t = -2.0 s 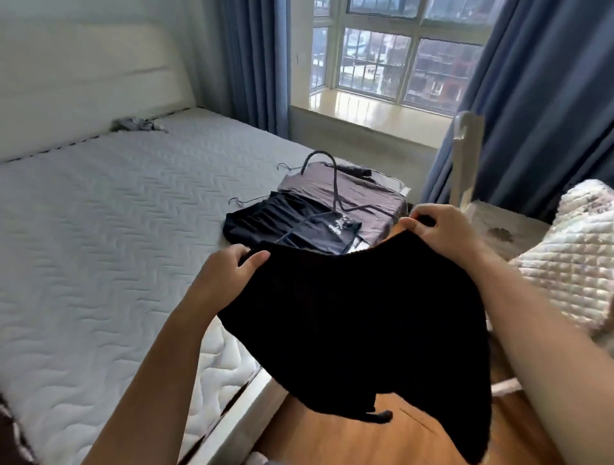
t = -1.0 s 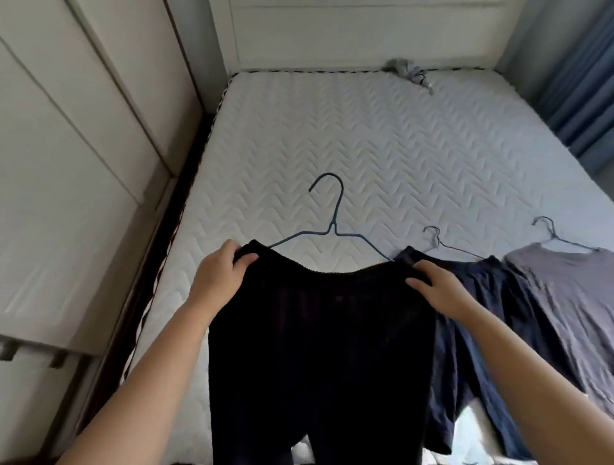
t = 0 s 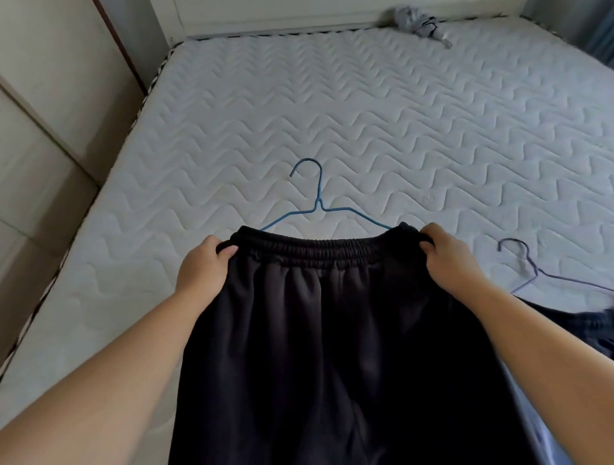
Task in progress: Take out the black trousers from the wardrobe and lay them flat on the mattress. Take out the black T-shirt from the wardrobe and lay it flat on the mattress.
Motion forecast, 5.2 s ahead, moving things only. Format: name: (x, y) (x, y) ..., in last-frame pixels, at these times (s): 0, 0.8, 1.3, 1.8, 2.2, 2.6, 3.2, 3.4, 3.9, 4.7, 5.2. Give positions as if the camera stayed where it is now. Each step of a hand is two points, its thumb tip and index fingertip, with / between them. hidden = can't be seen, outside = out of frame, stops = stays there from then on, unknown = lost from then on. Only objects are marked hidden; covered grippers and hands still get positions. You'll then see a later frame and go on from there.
black trousers on a blue hanger: (336, 374) (332, 386) (331, 433) stops
left hand: (232, 240)/(224, 249) (243, 272)/(240, 270) (187, 381)/(184, 366) outside unknown
right hand: (425, 241)/(418, 239) (393, 276)/(404, 270) (480, 445)/(479, 407) outside unknown

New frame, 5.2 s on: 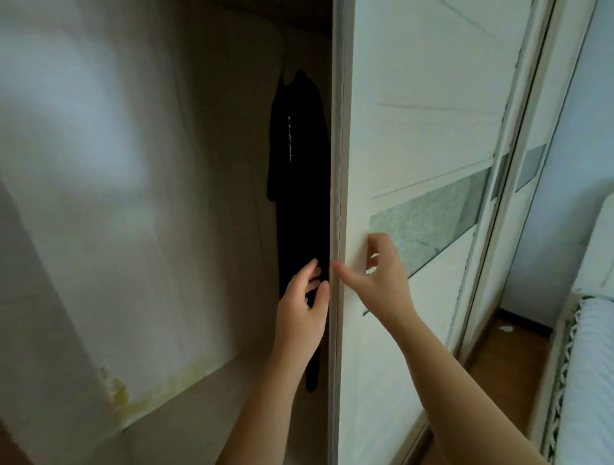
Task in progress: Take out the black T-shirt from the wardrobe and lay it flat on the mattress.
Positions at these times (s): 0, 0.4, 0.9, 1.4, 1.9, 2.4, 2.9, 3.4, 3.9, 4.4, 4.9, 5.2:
black Li-Ning T-shirt on a purple hanger: (302, 201) (302, 201) (302, 201) (302, 201) (312, 184) (312, 164) (292, 231) (301, 329) (388, 434) outside outside hidden
white sliding wardrobe door: (417, 225) (429, 221) (454, 210) (448, 406) stops
left hand: (326, 281)/(320, 254) (364, 268)/(361, 249) (383, 242)/(383, 227) (294, 170)/(295, 161) (269, 119)/(267, 111) (248, 98)/(239, 78) (203, 133)/(196, 133) (237, 232)/(239, 230) (359, 313)/(353, 318) outside outside unknown
right hand: (332, 260)/(358, 244) (359, 248)/(381, 235) (401, 225)/(423, 208) (341, 131)/(346, 121) (325, 89)/(325, 94) (342, 71)/(334, 73) (343, 138)/(339, 145) (383, 255)/(384, 262) (551, 428)/(544, 434) outside unknown

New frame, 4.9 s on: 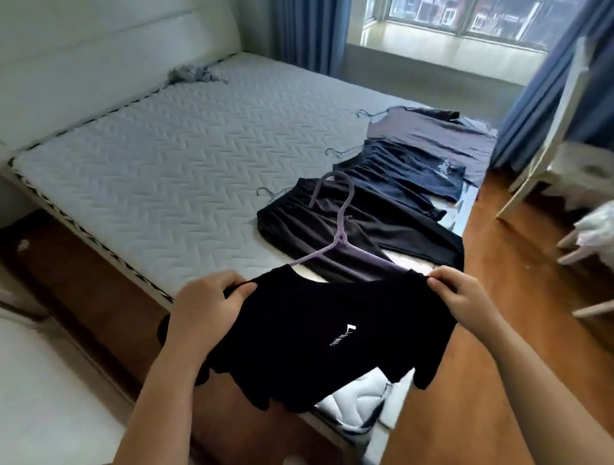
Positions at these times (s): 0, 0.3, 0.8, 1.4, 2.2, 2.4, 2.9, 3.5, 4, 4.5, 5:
black Li-Ning T-shirt on a purple hanger: (317, 340) (382, 357) (581, 403) outside (427, 347) (415, 332) (392, 302) (333, 274) (306, 287) (309, 294) (332, 301)
left hand: (254, 280)/(249, 288) (368, 295)/(368, 306) outside outside (431, 345)/(445, 349) (412, 341)/(425, 343) (371, 272)/(376, 276) (250, 226)/(246, 233) (234, 260)/(233, 265) (240, 265)/(233, 269) (297, 273)/(291, 275)
right hand: (425, 280)/(420, 282) (537, 311)/(537, 317) outside outside (500, 248)/(505, 252) (459, 238)/(461, 241) (396, 196)/(400, 196) (311, 172)/(311, 176) (290, 211)/(287, 213) (290, 215)/(289, 216) (364, 213)/(359, 210)

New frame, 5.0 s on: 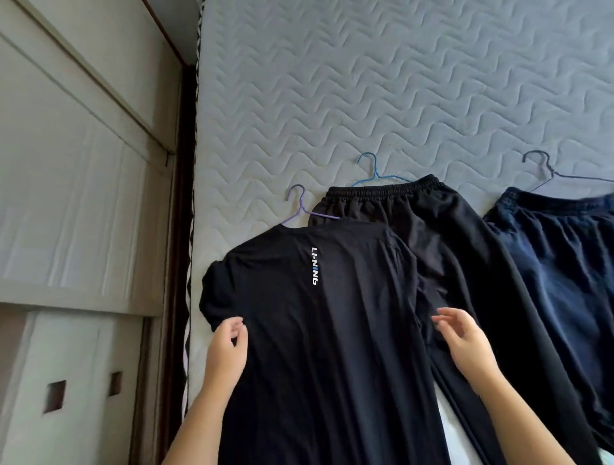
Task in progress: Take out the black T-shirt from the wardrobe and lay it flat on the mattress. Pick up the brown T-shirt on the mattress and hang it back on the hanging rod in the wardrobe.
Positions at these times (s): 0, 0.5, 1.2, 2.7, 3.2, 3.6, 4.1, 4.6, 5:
left hand: (243, 325)/(244, 316) outside outside outside outside outside outside outside outside
right hand: (439, 325)/(433, 315) outside outside outside outside outside outside outside outside

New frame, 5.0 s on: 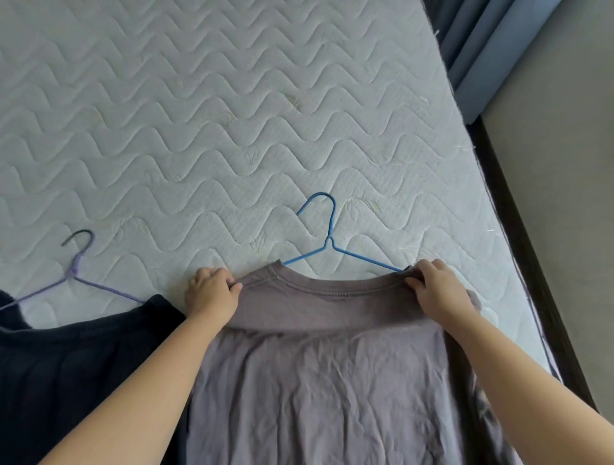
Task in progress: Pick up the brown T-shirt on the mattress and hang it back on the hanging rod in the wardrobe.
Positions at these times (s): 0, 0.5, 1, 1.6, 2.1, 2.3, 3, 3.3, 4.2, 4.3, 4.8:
brown T-shirt on a blue hanger: (336, 374) outside outside hidden hidden hidden hidden hidden hidden hidden hidden
left hand: (237, 281)/(231, 283) (264, 443)/(260, 436) unknown
right hand: (409, 278)/(416, 276) outside unknown

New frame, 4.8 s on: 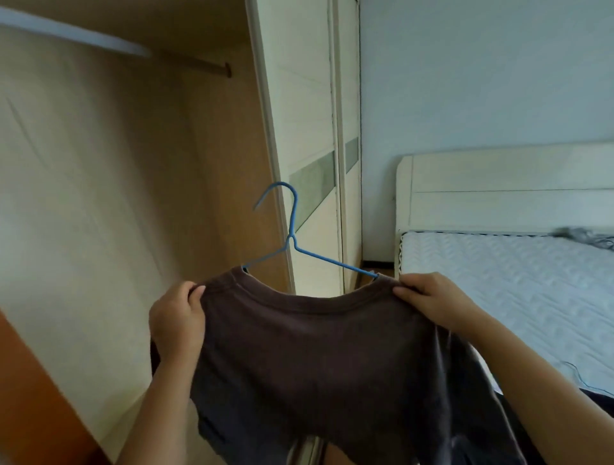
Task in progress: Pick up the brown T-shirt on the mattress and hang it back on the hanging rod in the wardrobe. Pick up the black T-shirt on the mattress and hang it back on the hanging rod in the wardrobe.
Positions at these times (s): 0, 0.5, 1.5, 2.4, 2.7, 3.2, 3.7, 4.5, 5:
brown T-shirt on a blue hanger: (326, 374) (306, 355) (177, 203) (120, 187) (134, 207) (167, 223) (167, 223) (167, 223) hidden
left hand: (196, 284)/(195, 290) (186, 270)/(179, 256) (73, 108)/(51, 91) outside (33, 78)/outside (186, 237)/(172, 233) (262, 344)/(256, 334) outside outside
right hand: (395, 288)/(402, 303) (315, 273)/(317, 291) (188, 107)/(187, 128) (146, 90)/(159, 105) (152, 108)/(157, 123) (215, 210)/(215, 197) (298, 335)/(299, 331) outside unknown

